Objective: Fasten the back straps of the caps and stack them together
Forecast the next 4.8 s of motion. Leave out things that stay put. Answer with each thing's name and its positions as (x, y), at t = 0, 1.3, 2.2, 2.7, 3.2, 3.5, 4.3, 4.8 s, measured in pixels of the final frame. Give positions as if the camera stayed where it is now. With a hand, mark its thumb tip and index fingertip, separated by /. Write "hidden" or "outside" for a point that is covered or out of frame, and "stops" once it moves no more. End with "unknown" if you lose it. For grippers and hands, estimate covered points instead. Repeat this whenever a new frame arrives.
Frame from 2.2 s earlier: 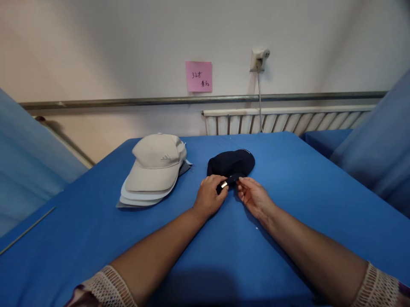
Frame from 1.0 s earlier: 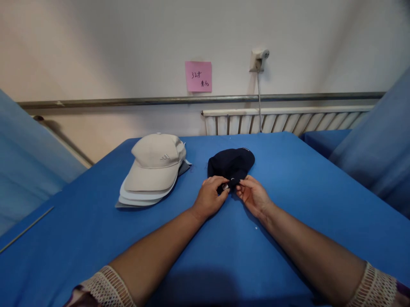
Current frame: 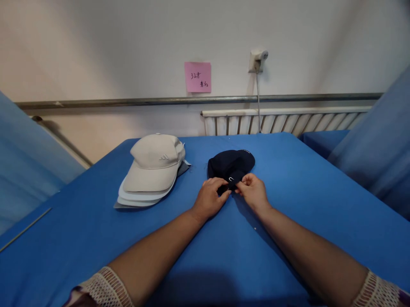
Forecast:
left hand: (230, 192)/(229, 186) (228, 186)/(227, 190) (226, 186)/(224, 193) (224, 185)/(224, 188) stops
right hand: (233, 180)/(242, 182) (231, 184)/(238, 184) stops

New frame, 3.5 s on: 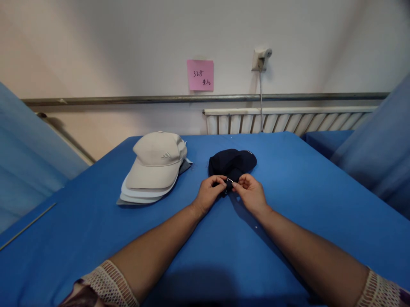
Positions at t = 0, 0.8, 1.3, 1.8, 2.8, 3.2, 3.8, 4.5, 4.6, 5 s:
left hand: (226, 185)/(225, 188) (227, 185)/(226, 188) (226, 184)/(225, 187) (227, 184)/(225, 188) (227, 184)/(226, 188) (227, 184)/(226, 188) (229, 185)/(227, 180) (227, 184)/(228, 178) (227, 184)/(228, 179) (229, 186)/(230, 181)
right hand: (232, 183)/(239, 183) (233, 182)/(239, 183) (232, 183)/(238, 184) (231, 185)/(235, 185) (233, 182)/(239, 183) (232, 183)/(238, 184) (233, 180)/(240, 182) (238, 181)/(245, 176) (238, 182)/(241, 173) (239, 184)/(233, 180)

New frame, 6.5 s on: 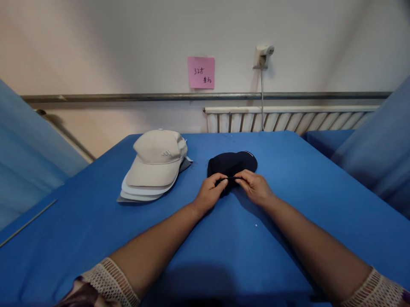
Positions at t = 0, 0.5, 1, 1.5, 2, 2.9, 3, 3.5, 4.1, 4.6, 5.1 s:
left hand: (228, 181)/(229, 182) (234, 192)/(233, 179) (230, 183)/(231, 183) (228, 178)/(225, 179) (229, 179)/(224, 182) (227, 177)/(222, 180) (227, 177)/(222, 180) (227, 177)/(222, 180) (228, 178)/(223, 181) (229, 178)/(227, 183) (230, 184)/(231, 183)
right hand: (237, 180)/(234, 181) (237, 178)/(239, 182) (236, 183)/(235, 184) (234, 187)/(235, 178) (237, 185)/(233, 186) (233, 184)/(237, 188) (233, 184)/(237, 188) (237, 187)/(240, 190) (235, 184)/(236, 182) stops

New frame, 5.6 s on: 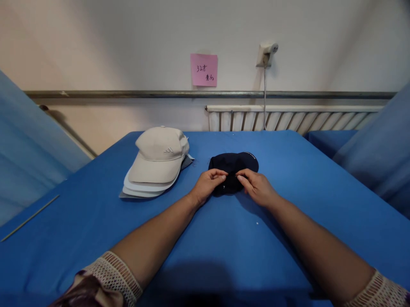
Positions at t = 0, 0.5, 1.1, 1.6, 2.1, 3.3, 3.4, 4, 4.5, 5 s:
left hand: (228, 177)/(228, 176) (231, 187)/(232, 180) (230, 189)/(231, 180) (227, 181)/(229, 177) (227, 180)/(228, 175) (228, 184)/(228, 178) (227, 186)/(228, 178) (223, 187)/(226, 177) (215, 180)/(220, 178) (227, 191)/(230, 182)
right hand: (240, 179)/(236, 178) (237, 185)/(240, 184) (239, 182)/(241, 184) (238, 182)/(238, 178) (228, 187)/(228, 186) (237, 184)/(235, 184) (239, 187)/(236, 186) (245, 188)/(236, 184) (246, 181)/(244, 179) (243, 184)/(241, 183)

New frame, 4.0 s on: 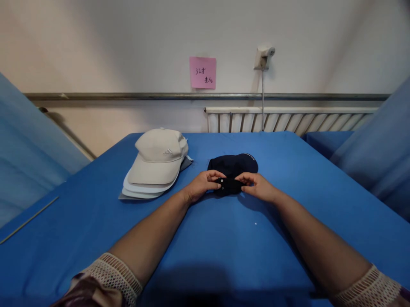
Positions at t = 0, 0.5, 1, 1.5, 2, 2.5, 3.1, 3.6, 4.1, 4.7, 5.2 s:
left hand: (222, 188)/(225, 178) (214, 181)/(219, 179) (226, 192)/(229, 183) (226, 188)/(233, 182) (233, 192)/(234, 185) (230, 188)/(232, 183) (228, 188)/(229, 181) (226, 191)/(232, 179) (216, 190)/(223, 189) (216, 185)/(224, 180) (219, 180)/(223, 180)
right hand: (243, 188)/(235, 185) (245, 182)/(242, 180) (241, 184)/(239, 184) (242, 184)/(237, 181) (242, 187)/(235, 185) (233, 190)/(231, 180) (240, 184)/(240, 182) (239, 187)/(239, 188) (234, 198)/(238, 196) (239, 189)/(243, 193) (240, 189)/(243, 194)

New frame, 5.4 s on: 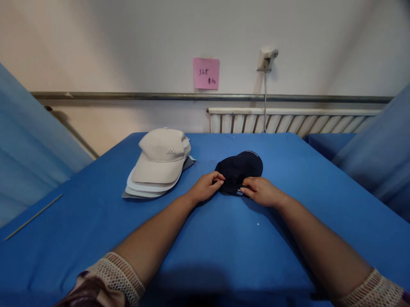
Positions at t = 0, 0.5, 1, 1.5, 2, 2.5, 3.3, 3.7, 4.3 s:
navy baseball cap: (238, 171) (238, 172) (238, 173) (237, 172) (237, 172) (241, 175) (236, 175) (233, 177) (229, 177)
left hand: (223, 183)/(225, 181) (225, 181)/(225, 183) (231, 192)/(231, 189) (227, 197)/(231, 196) (228, 195)/(233, 195) (221, 180)/(225, 177) (206, 172)/(206, 168) (211, 172)/(207, 170) (212, 171)/(207, 163)
right hand: (242, 190)/(246, 194) (240, 189)/(248, 195) (240, 188)/(243, 190) (241, 182)/(238, 178) (242, 180)/(240, 178) (254, 173)/(250, 167) (262, 164)/(263, 161) (263, 169)/(264, 170) (249, 171)/(245, 163)

